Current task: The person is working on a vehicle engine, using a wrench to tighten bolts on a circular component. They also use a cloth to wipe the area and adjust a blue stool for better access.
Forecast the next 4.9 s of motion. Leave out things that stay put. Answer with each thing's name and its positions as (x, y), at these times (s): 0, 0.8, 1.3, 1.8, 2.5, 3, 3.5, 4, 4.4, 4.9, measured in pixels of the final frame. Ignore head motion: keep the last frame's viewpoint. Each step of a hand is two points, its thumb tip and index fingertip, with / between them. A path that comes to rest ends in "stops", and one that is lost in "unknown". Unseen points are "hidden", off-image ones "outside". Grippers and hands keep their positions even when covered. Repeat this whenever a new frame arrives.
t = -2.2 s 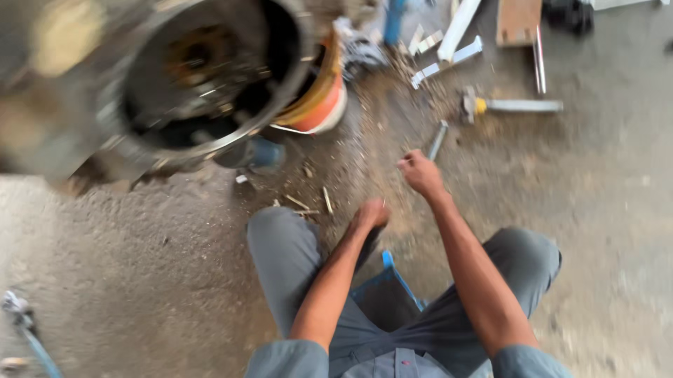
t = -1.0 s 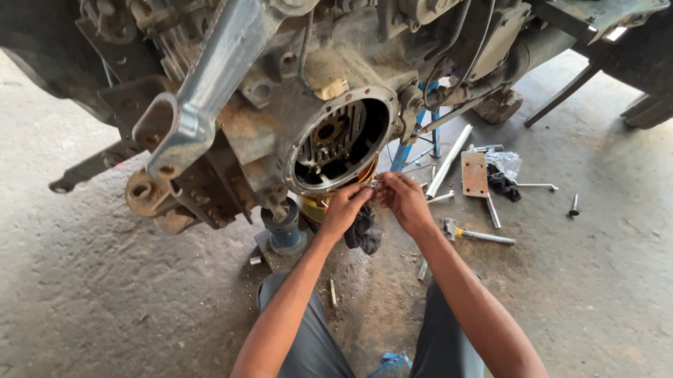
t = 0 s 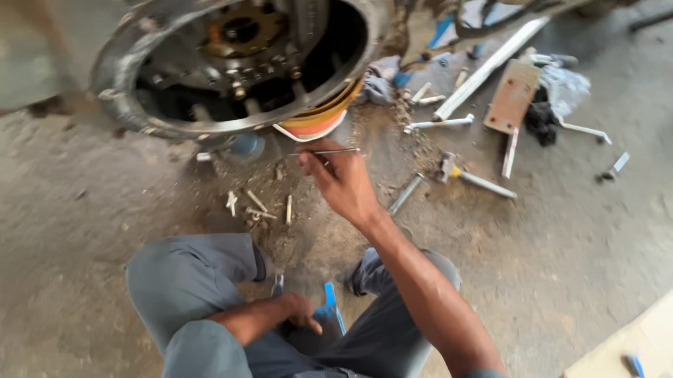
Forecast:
slim silver wrench: (328, 151) (320, 138) (265, 137) (248, 133) (196, 127) (170, 130) (124, 93) (136, 73) (143, 95) (144, 96)
dark cloth rag: (298, 223) (283, 205) (32, 219) (157, 122) (114, 153) stops
left hand: (322, 344)/(306, 330) (295, 179)/(304, 170) (7, 95)/(22, 94) (172, 131)/(167, 125) (135, 131)/(151, 138) (88, 116)/(121, 132) (57, 78)/(61, 65) (29, 88)/(25, 67) (41, 86)/(28, 59) (51, 112)/(39, 80)
right hand: (311, 159)/(306, 154) (317, 136)/(307, 134) (268, 138)/(260, 135) (234, 136)/(231, 131) (172, 134)/(165, 129) (142, 129)/(116, 117) (100, 85)/(79, 67) (124, 71)/(121, 63) (111, 86)/(101, 65) (133, 94)/(122, 86)

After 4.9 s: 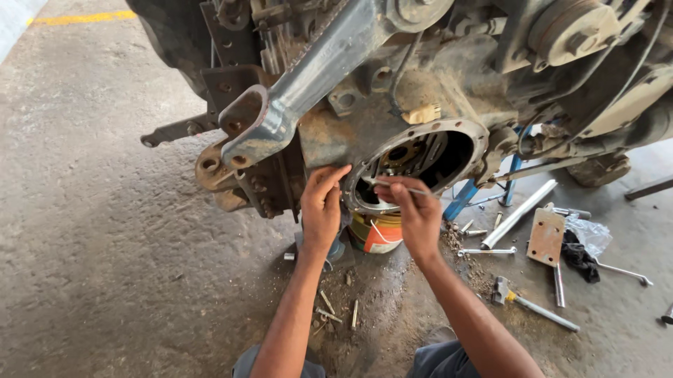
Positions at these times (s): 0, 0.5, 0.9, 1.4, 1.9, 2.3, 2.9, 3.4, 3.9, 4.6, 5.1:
slim silver wrench: (402, 188) (383, 239) (356, 242) (352, 241) (351, 241) (351, 238) (355, 217) (344, 209) (347, 207) (358, 235) (352, 224)
left hand: (335, 187)/(347, 169) (356, 204)/(367, 211) (349, 201)/(355, 216) (352, 208)/(362, 217) (353, 205)/(359, 216) (354, 200)/(361, 214) (353, 216)/(371, 215) (350, 211)/(361, 210) (350, 220)/(363, 212) (342, 215)/(344, 219) (352, 210)/(358, 211)
right hand: (398, 186)/(388, 180) (370, 231)/(365, 215) (369, 239)/(363, 220) (355, 226)/(344, 231) (356, 222)/(345, 225) (354, 219)/(346, 223) (363, 226)/(355, 230) (360, 231)/(355, 211) (359, 216)/(367, 214) (357, 226)/(352, 229) (356, 226)/(353, 226)

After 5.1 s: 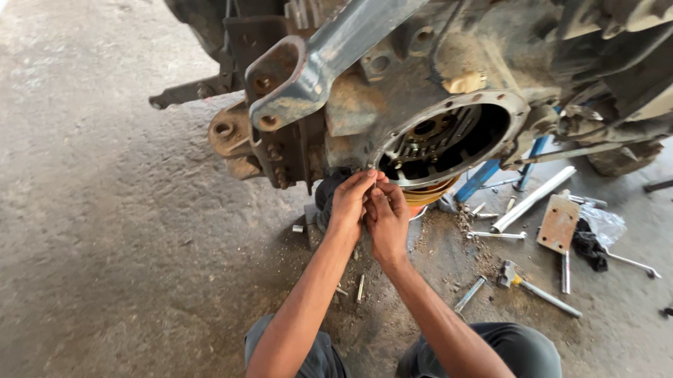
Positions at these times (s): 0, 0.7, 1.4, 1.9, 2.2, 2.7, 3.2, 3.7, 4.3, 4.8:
slim silver wrench: (372, 187) (370, 186) (385, 176) (397, 168) (392, 182) (361, 198) (365, 191) (343, 202) (369, 198) (345, 191)
left hand: (373, 172)/(378, 174) (368, 168)/(377, 174) (362, 164)/(374, 169) (376, 177)/(381, 169) (370, 176)/(378, 173) (356, 176)/(363, 180) (359, 171)/(367, 171) (350, 172)/(349, 185) (373, 183)/(373, 192) (347, 176)/(352, 178)
right hand: (377, 189)/(374, 189) (375, 186)/(373, 185) (364, 199)/(356, 195) (409, 167)/(399, 164) (396, 184)/(388, 174) (370, 206)/(347, 190) (363, 196)/(361, 180) (337, 233)/(326, 214) (358, 229)/(333, 220) (342, 223)/(322, 218)

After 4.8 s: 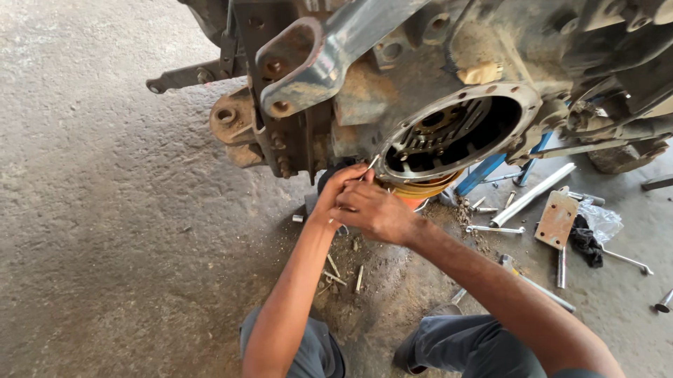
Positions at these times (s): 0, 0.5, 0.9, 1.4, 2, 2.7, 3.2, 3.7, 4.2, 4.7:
slim silver wrench: (357, 185) (353, 187) (354, 185) (357, 183) (407, 183) (374, 185) (369, 182) (384, 178) (379, 206) (376, 201)
left hand: (359, 170)/(364, 171) (359, 167)/(364, 170) (360, 165)/(365, 168) (363, 163)/(368, 167) (384, 164)/(390, 169) (375, 166)/(376, 178) (373, 174)/(373, 173) (379, 177)/(383, 170) (377, 173)/(381, 179) (374, 167)/(380, 174)
right hand: (354, 217)/(335, 211) (347, 220)/(330, 210) (348, 219)/(330, 208) (345, 213)/(336, 200) (429, 187)/(417, 180) (379, 181)/(375, 187) (375, 183)/(371, 193) (382, 187)/(374, 185) (384, 191)/(370, 184) (381, 178)/(375, 185)

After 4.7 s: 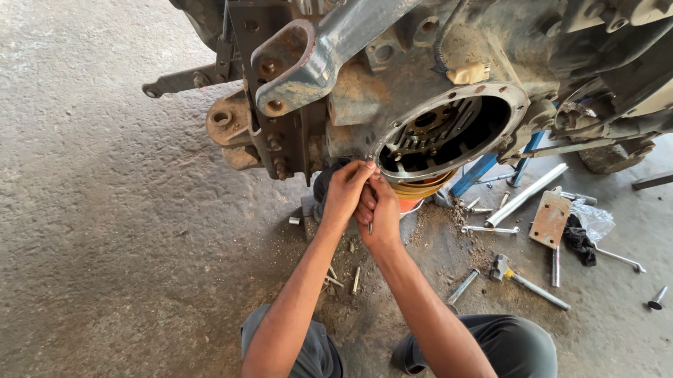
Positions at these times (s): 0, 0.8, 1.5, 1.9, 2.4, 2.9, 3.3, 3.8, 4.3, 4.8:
slim silver wrench: (372, 197) (371, 167) (384, 190) (385, 178) (389, 163) (374, 155) (388, 163) (384, 166) stops
left hand: (370, 164)/(375, 172) (375, 169)/(366, 175) (377, 172)/(387, 170) (375, 163)/(393, 176) (381, 169)/(393, 169) (389, 182)/(394, 182) (381, 179)/(391, 173) (377, 181)/(384, 174) (373, 184)/(380, 174) (376, 177)/(383, 172)
right hand: (376, 174)/(371, 181) (366, 176)/(355, 173) (387, 175)/(382, 172) (381, 170)/(378, 173) (390, 167)/(389, 165) (392, 170)/(394, 166) (391, 169)/(389, 157) (387, 170)/(382, 160) stops

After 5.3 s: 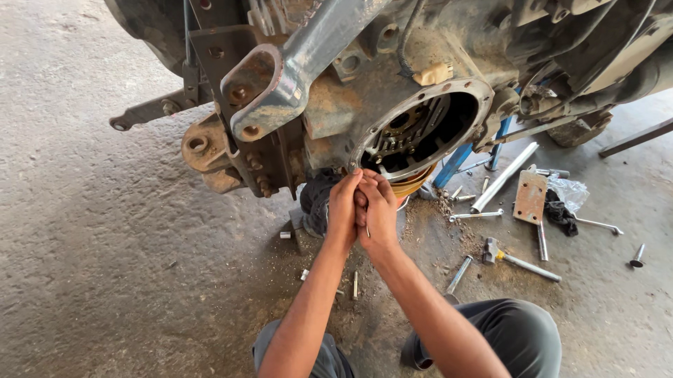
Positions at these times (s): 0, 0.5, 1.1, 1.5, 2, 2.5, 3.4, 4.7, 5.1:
slim silver wrench: (364, 204) (357, 191) (346, 207) (345, 206) (350, 184) (345, 177) (351, 173) (360, 179) (368, 165)
left hand: (357, 173)/(369, 182) (356, 173)/(361, 188) (347, 182)/(351, 201) (348, 184)/(348, 202) (347, 187)/(350, 199) (342, 181)/(342, 194) (347, 175)/(351, 183) (356, 172)/(344, 186) (354, 171)/(345, 181)
right hand: (363, 181)/(362, 174) (358, 200)/(364, 183) (346, 208)/(337, 214) (345, 208)/(340, 211) (349, 200)/(349, 201) (341, 198)/(337, 205) (341, 191)/(340, 183) (360, 185)/(357, 178) (375, 169)/(372, 163)

